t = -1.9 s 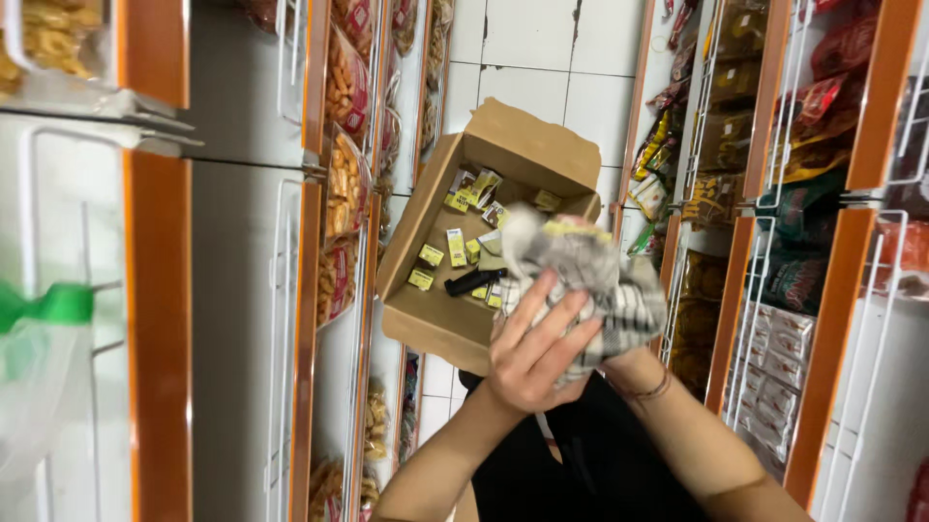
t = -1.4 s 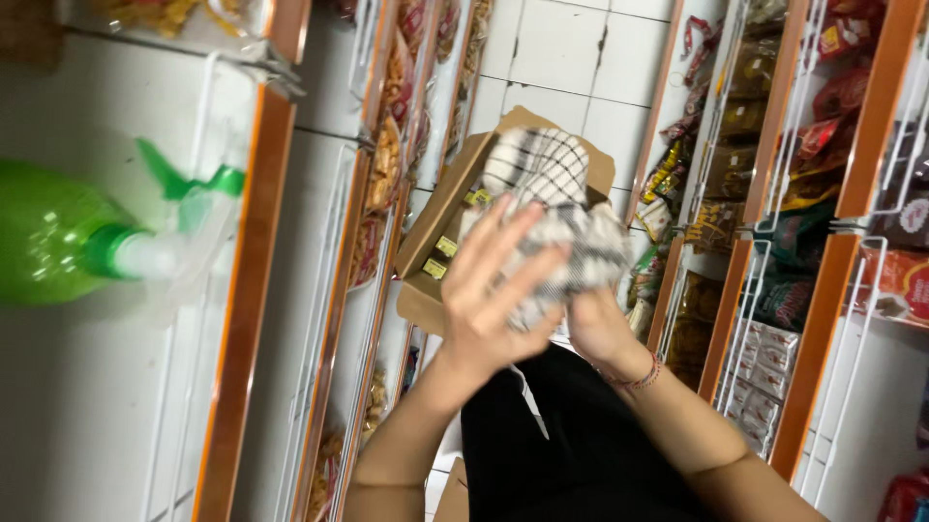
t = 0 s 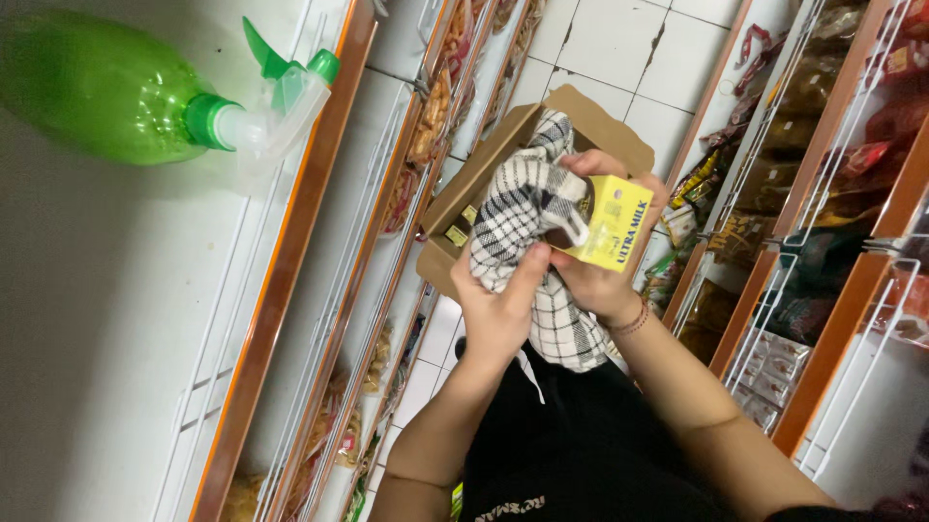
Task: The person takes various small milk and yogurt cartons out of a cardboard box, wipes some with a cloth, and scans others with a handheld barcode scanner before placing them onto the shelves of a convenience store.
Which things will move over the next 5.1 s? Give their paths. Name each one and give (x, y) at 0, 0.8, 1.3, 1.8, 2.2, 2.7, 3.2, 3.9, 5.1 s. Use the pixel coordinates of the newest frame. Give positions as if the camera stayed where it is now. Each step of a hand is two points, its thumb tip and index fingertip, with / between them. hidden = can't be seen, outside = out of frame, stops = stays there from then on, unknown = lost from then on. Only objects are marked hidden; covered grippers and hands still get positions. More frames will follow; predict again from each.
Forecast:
checkered cloth: (525, 232) (511, 206) (521, 221) stops
yellow Ultra Milk carton: (607, 223) (648, 257) (611, 221) (437, 360) outside outside outside outside outside
left hand: (542, 251)/(531, 228) (526, 235)/(531, 200) (597, 261)/(589, 209) (428, 440)/(356, 398) outside outside outside outside outside
right hand: (549, 251)/(608, 181) (613, 264)/(674, 239) (607, 245)/(627, 182) (467, 373)/(448, 277) outside outside outside outside outside

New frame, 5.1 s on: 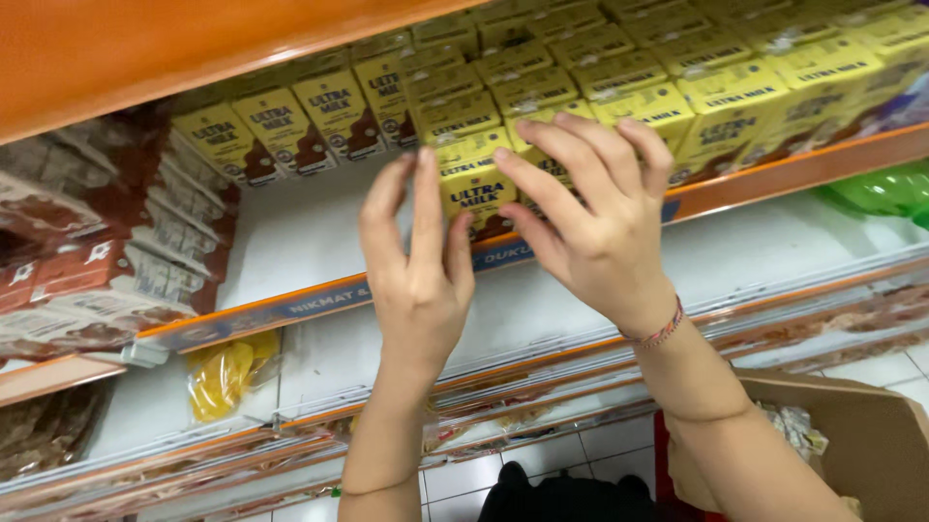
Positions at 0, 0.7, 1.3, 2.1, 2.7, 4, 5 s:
yellow Ultra Milk carton: hidden hidden outside outside outside outside (305, 320)
left hand: (457, 213)/(428, 161) outside outside/(881, 516) outside outside/(925, 513) outside (336, 359)/(224, 321)
right hand: (505, 206)/(501, 154) outside outside outside outside outside (427, 334)/(476, 245)

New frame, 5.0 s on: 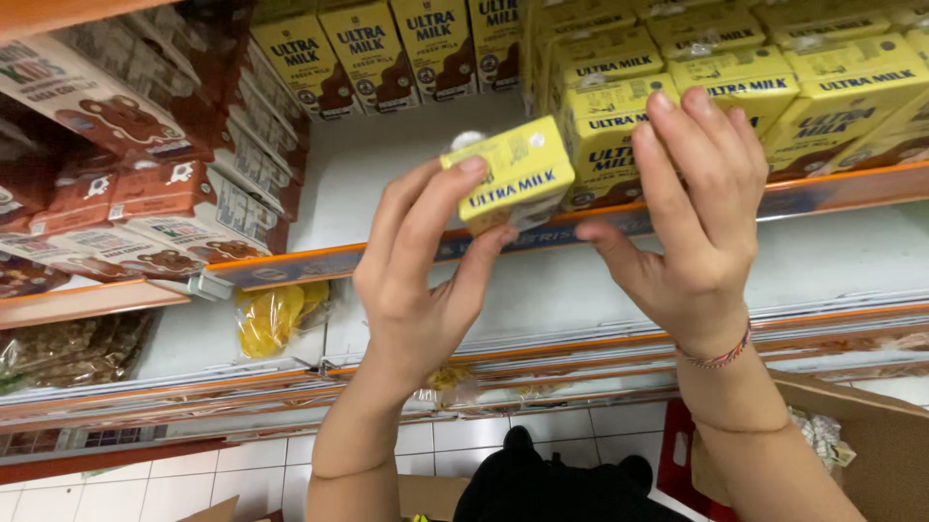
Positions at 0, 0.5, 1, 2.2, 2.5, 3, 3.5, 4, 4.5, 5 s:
yellow Ultra Milk carton: (508, 177) (498, 164) (386, 189) stops
yellow Ultra Milk carton: (715, 469) (715, 469) (715, 469) (715, 469) (715, 469) (738, 479) (767, 492) (807, 510) outside (918, 387)
left hand: (507, 223)/(468, 162) (498, 208)/(458, 140) (508, 219)/(450, 141) outside (771, 513)/(774, 508) (702, 519)/(704, 514) (728, 519)/(727, 515) outside/(905, 483) outside outside
right hand: (577, 213)/(639, 132) (544, 200)/(596, 137) (544, 203)/(599, 147) outside outside outside/(820, 517) (815, 518)/(822, 510) outside/(902, 517) outside outside

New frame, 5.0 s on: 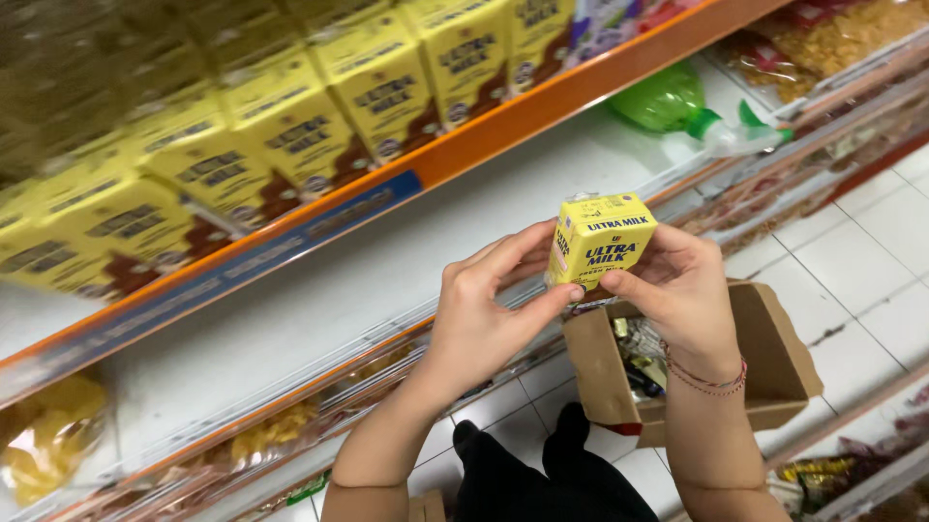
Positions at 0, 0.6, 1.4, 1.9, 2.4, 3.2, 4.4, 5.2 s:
checkered cloth: (643, 342) (643, 342) (643, 342) (643, 342) (643, 342) (643, 342) (643, 342) (652, 368)
yellow Ultra Milk carton: (599, 244) (166, 303) (6, 266) (2, 261) (10, 270) outside hidden hidden
yellow Ultra Milk carton: hidden hidden hidden hidden hidden hidden (590, 371) (663, 373)
left hand: (575, 292)/(558, 221) (163, 369)/(31, 297) (42, 319)/outside (47, 304)/outside (24, 298)/outside (312, 290)/(278, 288) (568, 404)/(559, 377) (605, 377)/(612, 366)
right hand: (604, 276)/(607, 223) (197, 341)/(179, 266) (99, 288)/(29, 230) (81, 279)/(26, 236) (80, 266)/(25, 230) (323, 253)/(309, 228) (673, 395)/(675, 387) (627, 397)/(638, 368)

